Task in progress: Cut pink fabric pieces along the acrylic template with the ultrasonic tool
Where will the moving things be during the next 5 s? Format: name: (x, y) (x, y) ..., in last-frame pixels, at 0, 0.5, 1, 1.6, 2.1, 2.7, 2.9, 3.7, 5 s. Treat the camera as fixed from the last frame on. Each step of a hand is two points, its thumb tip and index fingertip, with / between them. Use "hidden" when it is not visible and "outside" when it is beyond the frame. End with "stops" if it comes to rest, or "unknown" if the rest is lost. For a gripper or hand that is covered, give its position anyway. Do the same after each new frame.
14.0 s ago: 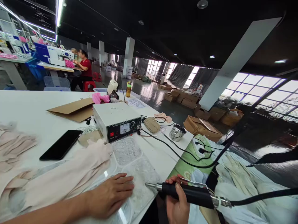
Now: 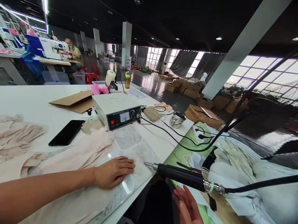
black handheld ultrasonic tool: (183, 177) (181, 171) (174, 157) (169, 153) (167, 152) (168, 153) (168, 153) stops
right hand: (180, 197)/(183, 186) (176, 168)/(179, 162) (175, 157)/(174, 155) (170, 153)/(169, 153) (169, 153)/(168, 153) (170, 154)/(169, 153) (169, 153)/(168, 153) (168, 153)/(168, 152) (166, 152)/(165, 151)

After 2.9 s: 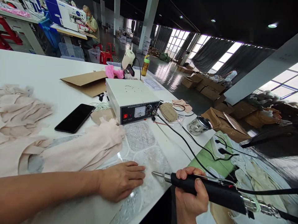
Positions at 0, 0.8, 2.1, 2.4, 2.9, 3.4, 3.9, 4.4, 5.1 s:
black handheld ultrasonic tool: (208, 190) (208, 188) (208, 190) (208, 191) (210, 192) (204, 188) (218, 200) (222, 205) (217, 207)
left hand: (135, 189)/(146, 186) (134, 188)/(146, 186) (134, 188)/(147, 187) (133, 188)/(147, 187) (134, 188)/(146, 186) (134, 188)/(147, 186) (135, 188)/(147, 186) (134, 188)/(146, 189) (133, 189)/(141, 191)
right hand: (198, 179)/(195, 175) (197, 177)/(195, 174) (194, 175)/(192, 172) (194, 177)/(192, 174) (195, 177)/(193, 174) (190, 174)/(189, 173) (198, 181)/(196, 177) (194, 181)/(193, 177) (193, 184)/(192, 179)

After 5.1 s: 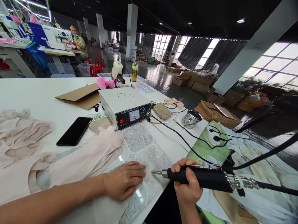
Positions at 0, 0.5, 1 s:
black handheld ultrasonic tool: (201, 178) (196, 178) (195, 176)

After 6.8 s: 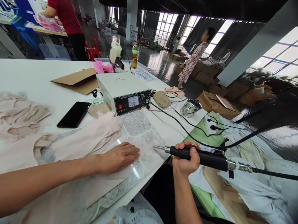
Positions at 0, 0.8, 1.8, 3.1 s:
black handheld ultrasonic tool: (201, 157) (194, 152) (194, 149) (194, 148)
left hand: (135, 160)/(140, 158) (139, 157)/(144, 151) (138, 159)/(149, 153) (138, 160)/(151, 153)
right hand: (192, 149)/(192, 146) (184, 143)/(187, 141) stops

